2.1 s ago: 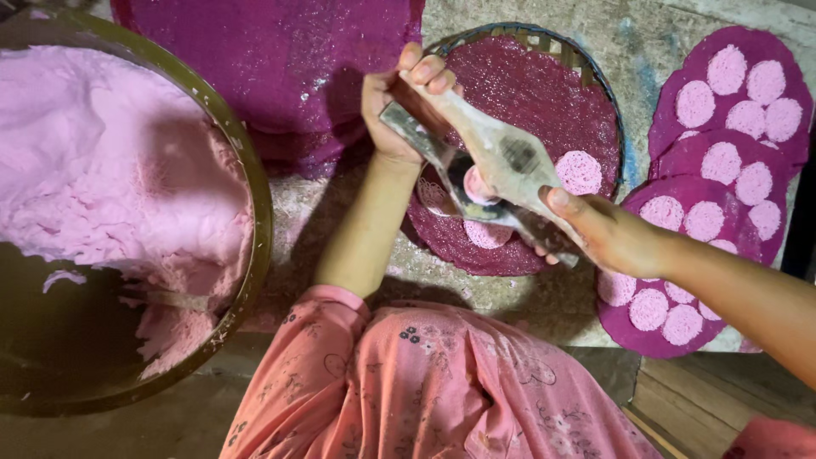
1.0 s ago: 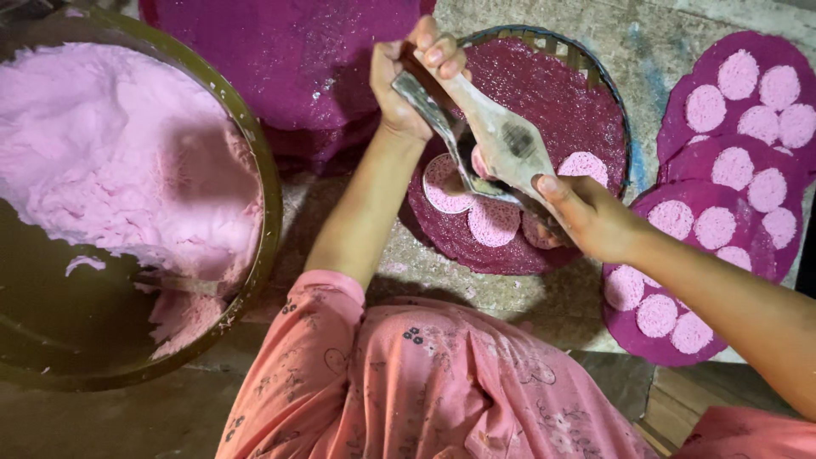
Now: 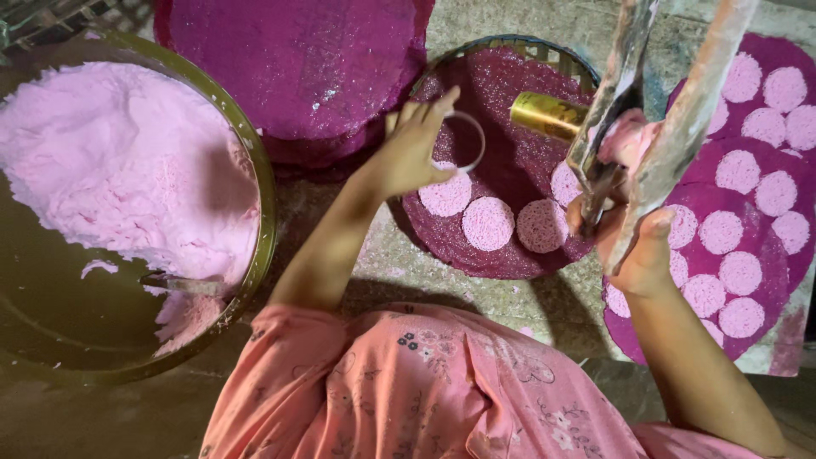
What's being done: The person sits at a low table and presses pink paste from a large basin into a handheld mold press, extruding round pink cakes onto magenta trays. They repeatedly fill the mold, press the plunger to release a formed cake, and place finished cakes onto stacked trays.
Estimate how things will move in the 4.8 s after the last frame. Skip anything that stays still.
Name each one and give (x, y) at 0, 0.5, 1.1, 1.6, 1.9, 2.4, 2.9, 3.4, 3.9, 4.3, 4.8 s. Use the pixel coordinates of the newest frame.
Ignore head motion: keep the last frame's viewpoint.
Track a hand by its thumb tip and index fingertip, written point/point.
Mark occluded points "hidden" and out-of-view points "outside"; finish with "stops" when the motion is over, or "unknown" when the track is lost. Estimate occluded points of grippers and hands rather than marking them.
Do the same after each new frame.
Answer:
wooden mold press with brass barrel: (627, 143) (508, 141) (487, 110) (462, 99) (489, 92) (472, 81) (584, 94) (672, 178) (431, 419) (213, 351) (15, 260)
thin white ring mold: (458, 142) (455, 138) (452, 134) (452, 134) (452, 134) (452, 134) (453, 130) (524, 157) (516, 145) stops
flat metal spatula: (186, 284) (186, 284) (186, 284) (186, 284) (186, 284) (186, 284) (186, 284) (186, 284) (186, 284) (177, 282) (165, 279)
left hand: (455, 182)/(451, 88) (382, 5)/(451, 11) (369, 12)/(396, 45) outside/(373, 23) outside/(398, 17) outside (466, 163)/(440, 94) (548, 199)/(573, 106) (423, 424)/(453, 380) (164, 358)/(180, 315) (78, 278)/(56, 256)
right hand: (672, 225)/(602, 168) (568, 161)/(543, 207) (532, 126)/(548, 161) (502, 124)/(515, 146) (527, 111)/(545, 134) (506, 108)/(516, 109) (619, 167)/(571, 153) (658, 264)/(626, 248) (514, 448)/(516, 366) (404, 417)/(410, 342) (200, 251)/(197, 239)

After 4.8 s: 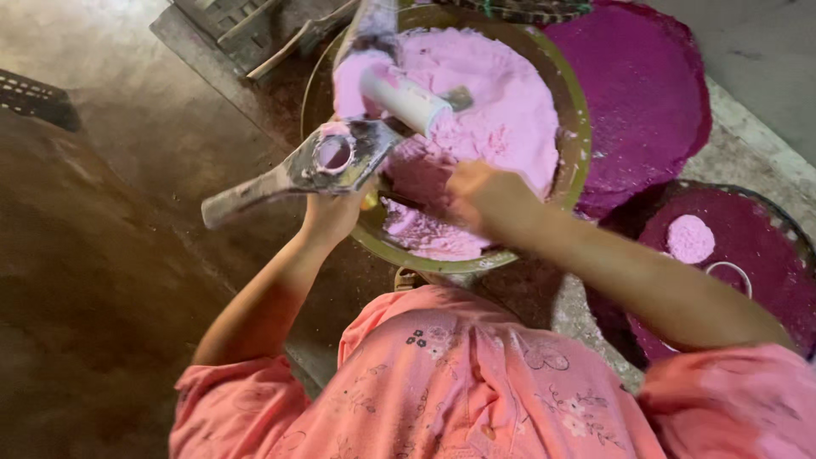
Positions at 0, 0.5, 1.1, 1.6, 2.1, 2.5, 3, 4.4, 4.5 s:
wooden mold press with brass barrel: (354, 128) (355, 143) (350, 120) (440, 156) (447, 148) (435, 146) (436, 150) (436, 139) (436, 151)
flat metal spatula: (421, 207) (450, 212) (492, 220) (518, 181) (556, 166) (515, 175) (520, 177) (498, 163) (503, 170)
left hand: (377, 166)/(370, 142) (381, 155)/(353, 113) (375, 130)/(354, 91) (446, 180)/(453, 132) (468, 180)/(469, 146) (442, 177)/(436, 126) (433, 183)/(444, 141) (434, 158)/(414, 86) (450, 169)/(450, 122)
right hand: (457, 204)/(459, 195) (438, 190)/(445, 189) (521, 230)/(501, 219) (488, 187)/(479, 169) (534, 182)/(527, 173) (552, 192)/(544, 184) (521, 196)/(522, 184) (510, 173)/(508, 174) (490, 188)/(494, 180)

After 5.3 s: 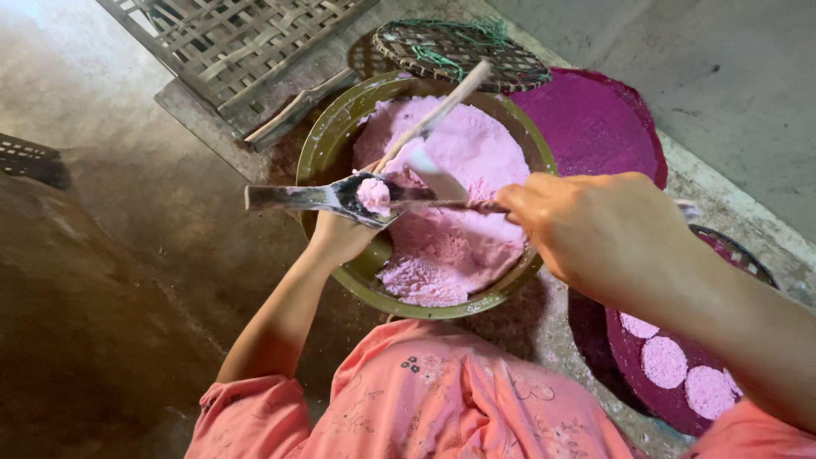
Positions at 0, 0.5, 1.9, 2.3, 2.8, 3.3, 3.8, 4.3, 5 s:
wooden mold press with brass barrel: (379, 185) (414, 205) (363, 151) (368, 161) (411, 143) (303, 148) (426, 269) (397, 275) outside
thin white ring mold: (691, 326) (691, 326) (691, 326) (691, 326) (691, 326) (691, 326) (691, 326) (691, 326) (660, 311)
flat metal spatula: (478, 205) (485, 224) (470, 215) (490, 151) (439, 204) (403, 242) hidden hidden (428, 248)
left hand: (404, 213)/(393, 174) (420, 226)/(421, 186) (372, 195)/(357, 147) (368, 223)/(379, 197) (432, 201)/(431, 181) (340, 193)/(335, 171) (429, 304)/(421, 264) (405, 286)/(402, 233) (612, 316)/(638, 305)
right hand: (526, 228)/(511, 219) (455, 234)/(459, 228) (487, 238)/(463, 193) (503, 176)/(494, 139) (453, 188)/(450, 180) (427, 208)/(415, 209) (496, 299)/(512, 247) (447, 347)/(464, 270) outside/(725, 439)

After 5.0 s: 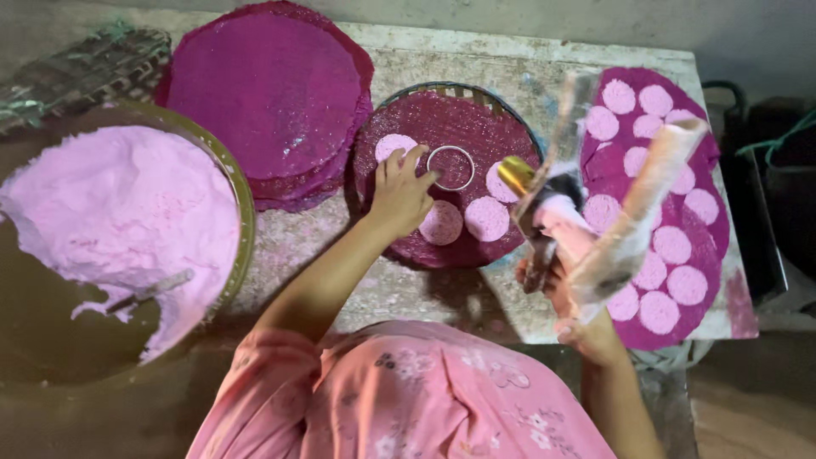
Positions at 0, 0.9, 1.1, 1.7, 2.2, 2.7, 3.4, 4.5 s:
wooden mold press with brass barrel: (580, 223) (286, 263) (224, 276) (221, 151) (487, 216) (506, 153) (497, 148) (481, 139)
left hand: (429, 197)/(441, 172) (205, 274)/(144, 212) (104, 270)/(80, 241) (19, 140)/outside (381, 146)/(427, 89) (413, 99)/(425, 73) (410, 78)/(423, 75) (403, 69)/(420, 66)
right hand: (565, 329)/(540, 233) (365, 316)/(329, 221) (308, 320)/(270, 238) (291, 206)/(276, 206) (564, 240)/(518, 254) (575, 154)/(557, 194) (542, 157)/(542, 196) (523, 152)/(530, 189)

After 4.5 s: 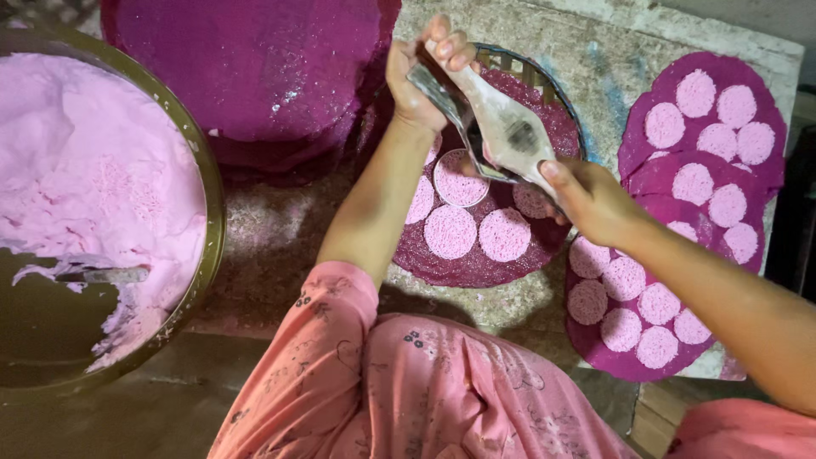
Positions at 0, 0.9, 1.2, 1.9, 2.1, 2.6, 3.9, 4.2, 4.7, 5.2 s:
wooden mold press with brass barrel: (500, 138) (673, 217) (687, 242) (638, 197) (622, 216) (521, 176) (408, 175) (436, 177) (422, 153) (511, 162)
thin white ring mold: (462, 177) (473, 154) (483, 105) (409, 157) (402, 176) (406, 206) stops
left hand: (415, 25)/(439, 27) (476, 188)/(465, 102) (448, 58)/(426, 47) (386, 209)/(391, 166) (390, 205)/(391, 200) (403, 193)/(399, 142) (274, 89)/(310, 122) (321, 104)/(343, 133) (299, 76)/(331, 102) (413, 238)/(396, 161)
right hand: (546, 163)/(543, 200) (672, 295)/(641, 231) (673, 315)/(646, 254) (641, 273)/(596, 221) (623, 290)/(585, 230) (554, 261)/(513, 236) (447, 194)/(461, 198) (474, 187)/(491, 204) (462, 167)/(475, 178) (568, 234)/(522, 213)

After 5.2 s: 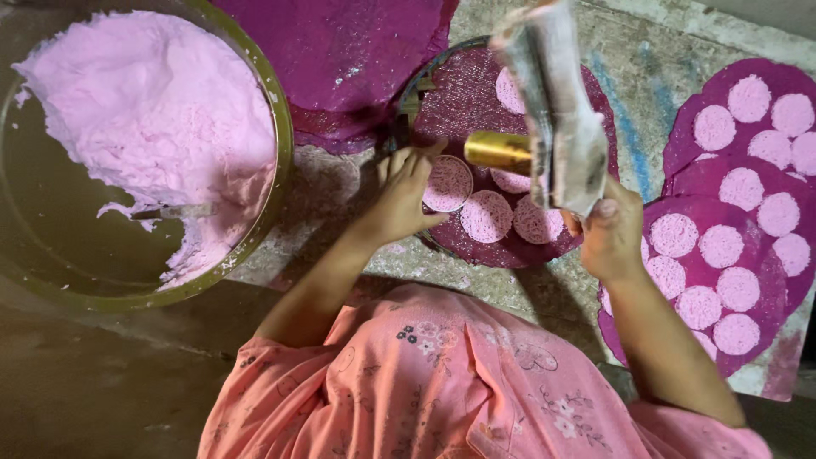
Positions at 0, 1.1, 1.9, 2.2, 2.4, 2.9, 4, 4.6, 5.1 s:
wooden mold press with brass barrel: (555, 140) (456, 326) (173, 245) outside (16, 179) (47, 197) (136, 181) (19, 150) (118, 151)
thin white ring mold: (445, 184) (469, 122) (469, 122) (469, 122) (469, 122) (469, 122) (469, 122) (469, 122) hidden
flat metal spatula: (172, 212) (172, 212) (150, 209) (142, 208) (162, 196) hidden (206, 169) (198, 129) (213, 149)
left hand: (448, 220)/(440, 142) (501, 435)/(562, 380) (145, 298)/(189, 276) (70, 212)/(60, 200) (76, 193)/(54, 185) (87, 198)/(52, 194) (159, 193)/(144, 173) (67, 167)/(11, 136) (119, 156)/(36, 106)
right hand: (609, 208)/(560, 195) (523, 351)/(556, 285) (262, 113)/(213, 143) (155, 206)/(126, 190) (170, 205)/(169, 192) (248, 187)/(248, 178) (178, 194)/(176, 185) (204, 157)/(182, 124) (196, 163)/(202, 165)

